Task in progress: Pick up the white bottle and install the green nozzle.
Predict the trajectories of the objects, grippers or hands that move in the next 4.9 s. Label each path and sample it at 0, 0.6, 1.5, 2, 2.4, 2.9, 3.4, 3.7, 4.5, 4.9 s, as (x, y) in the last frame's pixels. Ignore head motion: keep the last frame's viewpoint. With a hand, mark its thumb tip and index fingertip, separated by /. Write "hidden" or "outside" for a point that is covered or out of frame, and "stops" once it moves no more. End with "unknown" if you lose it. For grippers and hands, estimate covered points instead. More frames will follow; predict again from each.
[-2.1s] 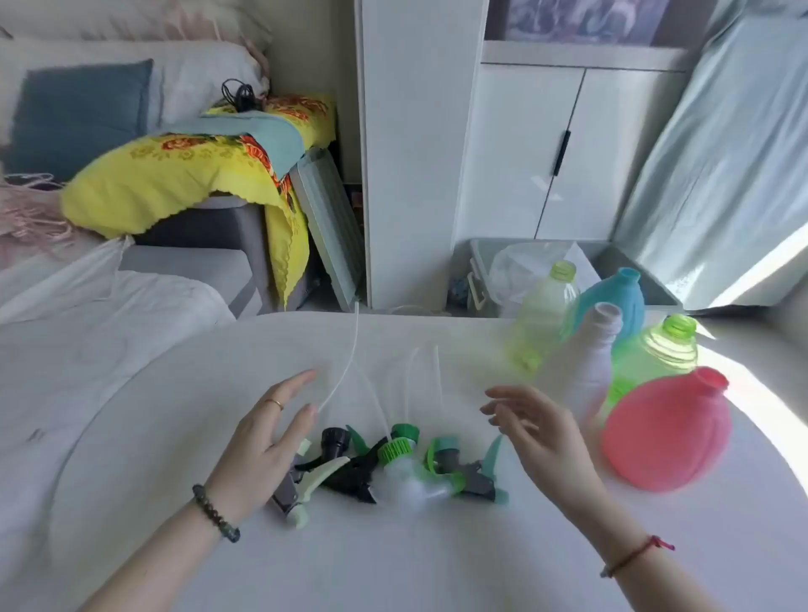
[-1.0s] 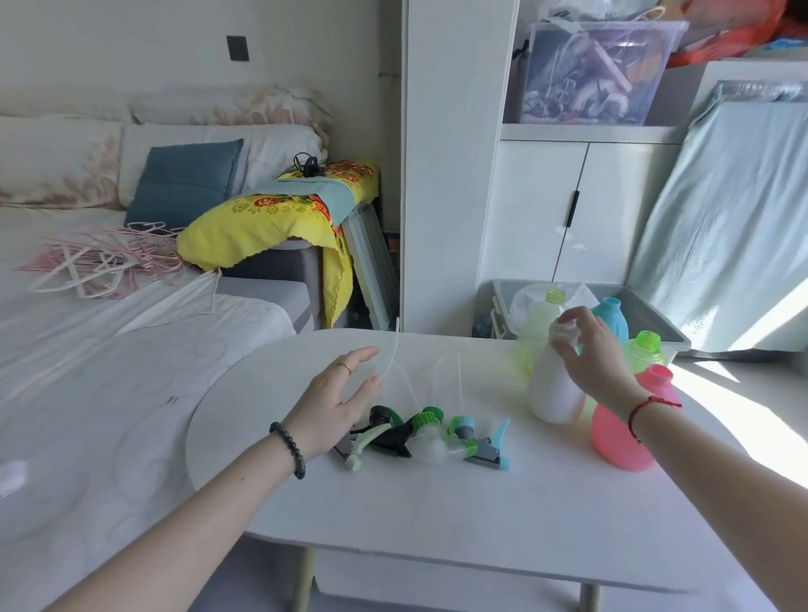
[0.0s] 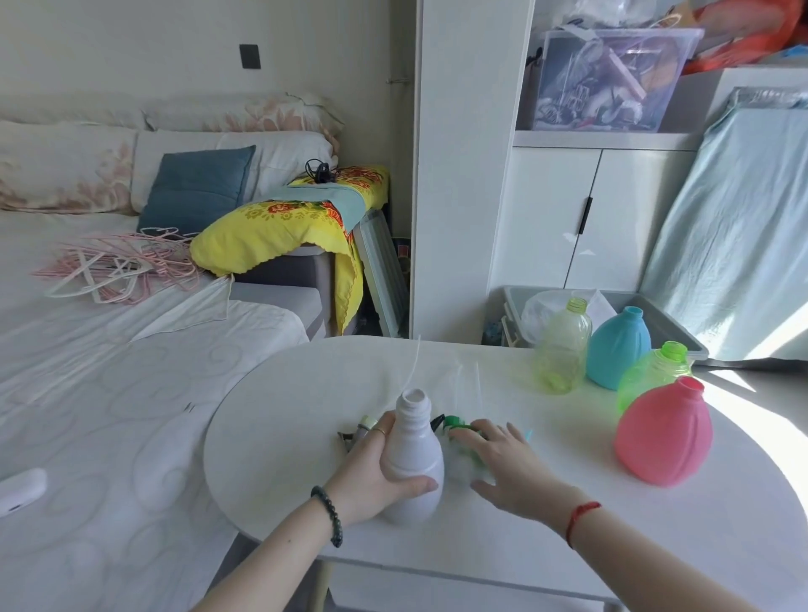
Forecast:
frosted nozzle with green collar and tip: (457, 448) (534, 241) (428, 355) (429, 367) (426, 369) (417, 377) (415, 370) stops
right hand: (471, 478)/(446, 427) (552, 213)/(519, 244) (437, 334)/(416, 369) (403, 393)/(413, 383) (392, 399)/(415, 384) (411, 407)/(423, 360) (413, 406)/(446, 337) (412, 405)/(444, 331) (408, 404)/(434, 336) (416, 406)/(404, 389)

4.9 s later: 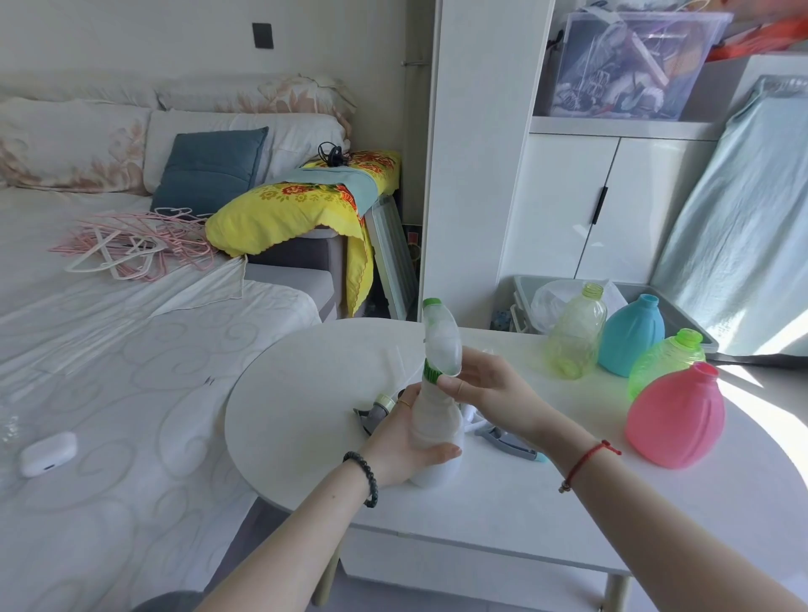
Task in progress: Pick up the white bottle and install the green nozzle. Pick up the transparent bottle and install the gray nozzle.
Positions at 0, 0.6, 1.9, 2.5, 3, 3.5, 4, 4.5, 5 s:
white bottle: (436, 432) (437, 432) (346, 306) (353, 301) stops
frosted nozzle with green collar and tip: (441, 341) (444, 339) (345, 244) stops
transparent yellowish bottle: (577, 333) (577, 333) (577, 333) (577, 333) (577, 333) (554, 315) (483, 424) stops
gray nozzle with pale green trigger: (374, 415) (374, 415) (374, 415) (374, 415) (374, 415) (374, 415) (378, 421) (378, 420) (346, 235)
left hand: (462, 447)/(437, 386) (465, 449)/(439, 384) (357, 304)/(336, 282) (398, 320)/(366, 280) (539, 335)/(505, 298) (499, 333)/(469, 296) (398, 420)/(368, 385) (382, 424)/(367, 387) (349, 235)/(370, 187)
right hand: (436, 381)/(423, 365) (421, 379)/(432, 370) (362, 329)/(364, 296) (473, 338)/(488, 291) (577, 333)/(616, 299) (544, 308)/(575, 279) (473, 432)/(492, 376) (467, 431)/(489, 377) (464, 429)/(491, 375)

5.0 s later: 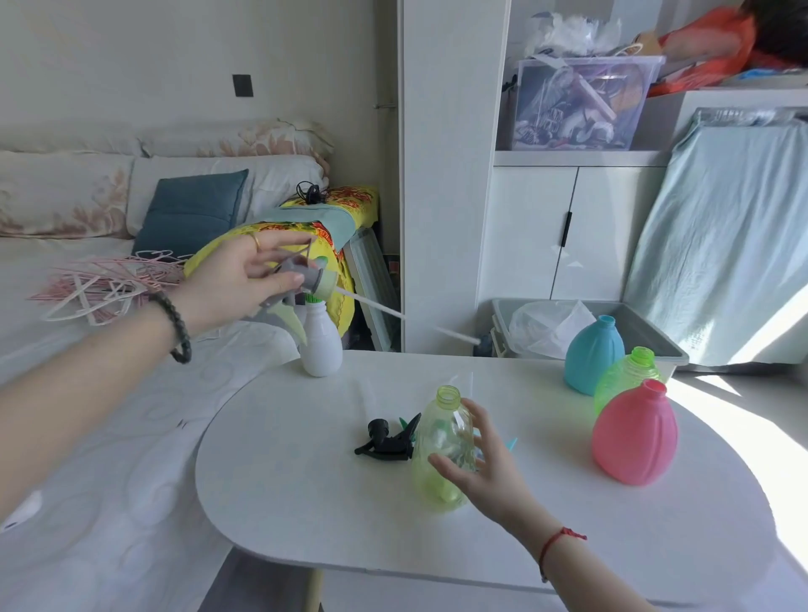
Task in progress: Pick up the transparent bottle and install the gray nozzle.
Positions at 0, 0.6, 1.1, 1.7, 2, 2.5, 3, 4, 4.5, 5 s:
gray nozzle with pale green trigger: (298, 280) (352, 224) (422, 296) (450, 370) (453, 378) stops
left hand: (303, 280)/(319, 237) (365, 223)/(402, 195) (426, 296)/(462, 278) (446, 372)/(479, 365) stops
right hand: (427, 459)/(450, 403) (426, 458)/(449, 403) (426, 457)/(451, 402) (427, 455)/(450, 401) (428, 453)/(451, 398) (430, 400)/(444, 379) (423, 401)/(435, 377) (429, 397)/(435, 378) (421, 406)/(438, 375) (438, 401)/(433, 384)

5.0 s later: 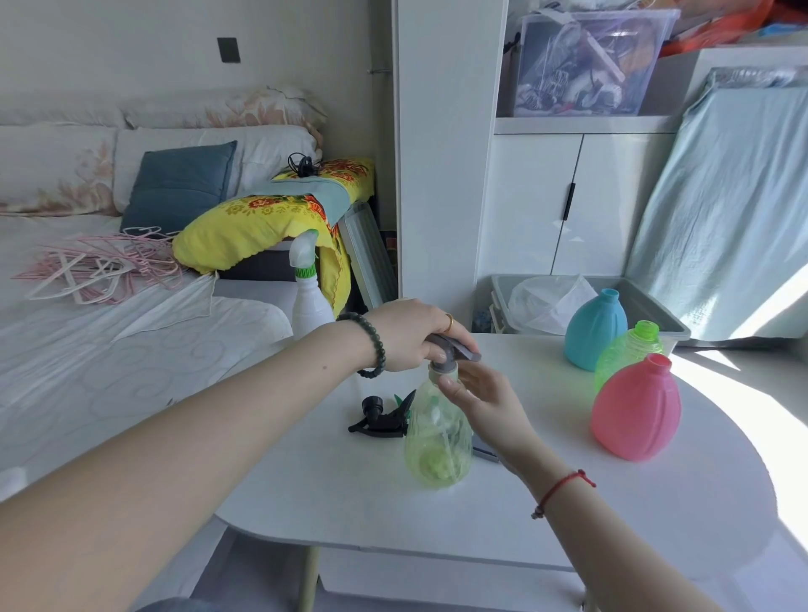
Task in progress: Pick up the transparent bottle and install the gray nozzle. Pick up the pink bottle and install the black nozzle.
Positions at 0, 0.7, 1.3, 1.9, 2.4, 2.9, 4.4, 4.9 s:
transparent yellowish bottle: (438, 434) (438, 430) (384, 287) (366, 312) stops
gray nozzle with pale green trigger: (448, 352) (435, 343) (414, 216) (364, 251) stops
pink bottle: (636, 409) (636, 409) (636, 409) (636, 409) (636, 409) (626, 399) (349, 450) (398, 424)
black nozzle: (380, 419) (380, 419) (380, 419) (380, 419) (380, 419) (380, 419) (375, 395) (449, 260)
left hand: (440, 351)/(479, 345) (444, 465)/(418, 393) (381, 289)/(371, 261) (366, 319)/(347, 302) (499, 343)/(473, 314) (648, 415)/(610, 365) (360, 464)/(344, 395) (414, 432)/(391, 377)
right hand: (432, 377)/(427, 360) (430, 475)/(451, 399) (374, 315)/(398, 274) (357, 336)/(382, 297) (537, 359)/(565, 312) (599, 428)/(648, 369) (368, 409)/(354, 389) (436, 252)/(427, 247)

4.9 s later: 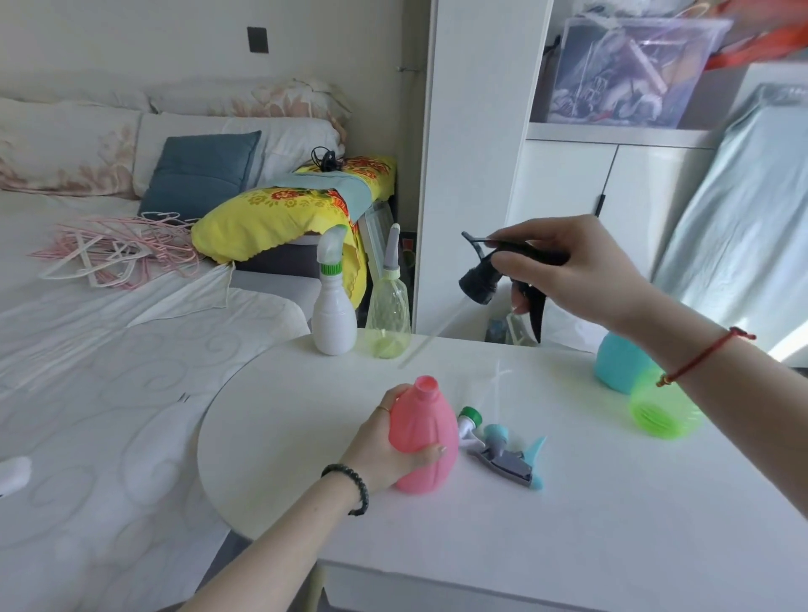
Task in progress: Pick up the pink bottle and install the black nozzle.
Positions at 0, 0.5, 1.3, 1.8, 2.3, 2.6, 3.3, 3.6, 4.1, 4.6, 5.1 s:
pink bottle: (423, 437) (424, 438) (425, 440) (426, 439) (426, 439) (425, 440) (429, 442) (435, 463) (427, 461) (418, 412) (460, 329)
black nozzle: (508, 268) (445, 351) (446, 370) (426, 361) (437, 372) (445, 370) (451, 378) (440, 397) (420, 380) (426, 327) (466, 270)
left hand: (446, 449)/(422, 387) (448, 448)/(422, 385) (447, 446)/(424, 386) (446, 447)/(422, 387) (446, 444)/(419, 383) (446, 445)/(421, 387) (451, 454)/(435, 388) (441, 482)/(436, 405) (423, 483)/(410, 412) (423, 424)/(401, 370) (466, 328)/(440, 305)
right hand: (494, 258)/(484, 251) (444, 351)/(427, 342) (447, 336)/(408, 359) (406, 355)/(435, 364) (405, 359)/(425, 358) (460, 324)/(398, 352) (448, 349)/(404, 352) (439, 388)/(441, 361) (442, 461)/(446, 398) (412, 454)/(436, 380) (444, 345)/(474, 307)

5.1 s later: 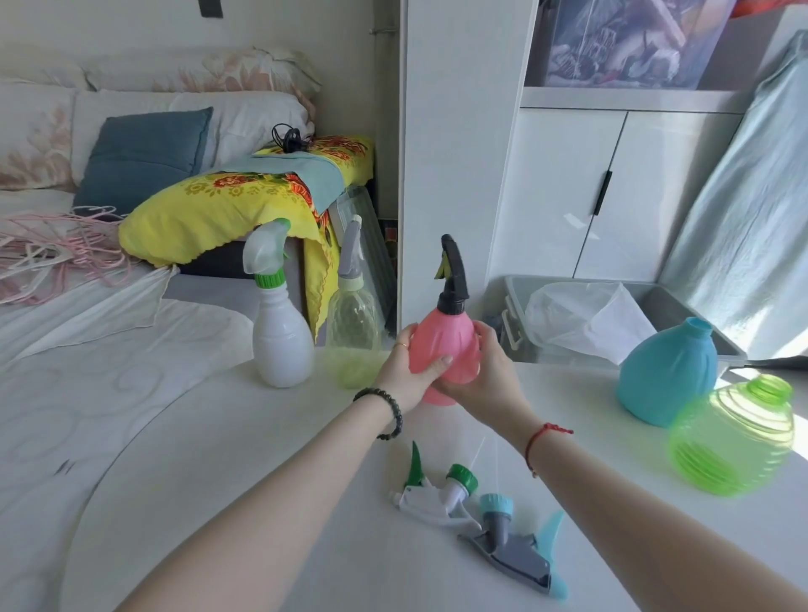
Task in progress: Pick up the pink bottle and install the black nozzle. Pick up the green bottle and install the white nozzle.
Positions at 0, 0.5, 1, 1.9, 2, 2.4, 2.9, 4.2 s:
green ribbed bottle: (732, 437) (732, 437) (732, 437) (426, 450) (395, 458) (370, 499) (380, 494) (387, 489)
white nozzle with dark green trigger: (436, 498) (436, 498) (436, 498) (436, 498) (436, 498) (436, 498) (441, 450) (403, 241)
left hand: (453, 353)/(419, 320) (439, 360)/(400, 327) (562, 424)/(536, 378) (469, 547)/(419, 431) (438, 555)/(383, 444) (399, 583)/(351, 484) (411, 584)/(362, 476) (414, 576)/(366, 475)
right hand: (424, 378)/(462, 323) (480, 366)/(514, 309) (694, 421)/(789, 377) (492, 470)/(477, 399) (507, 487)/(498, 416) (478, 532)/(459, 462) (446, 445)/(441, 423) (426, 269)/(414, 283)

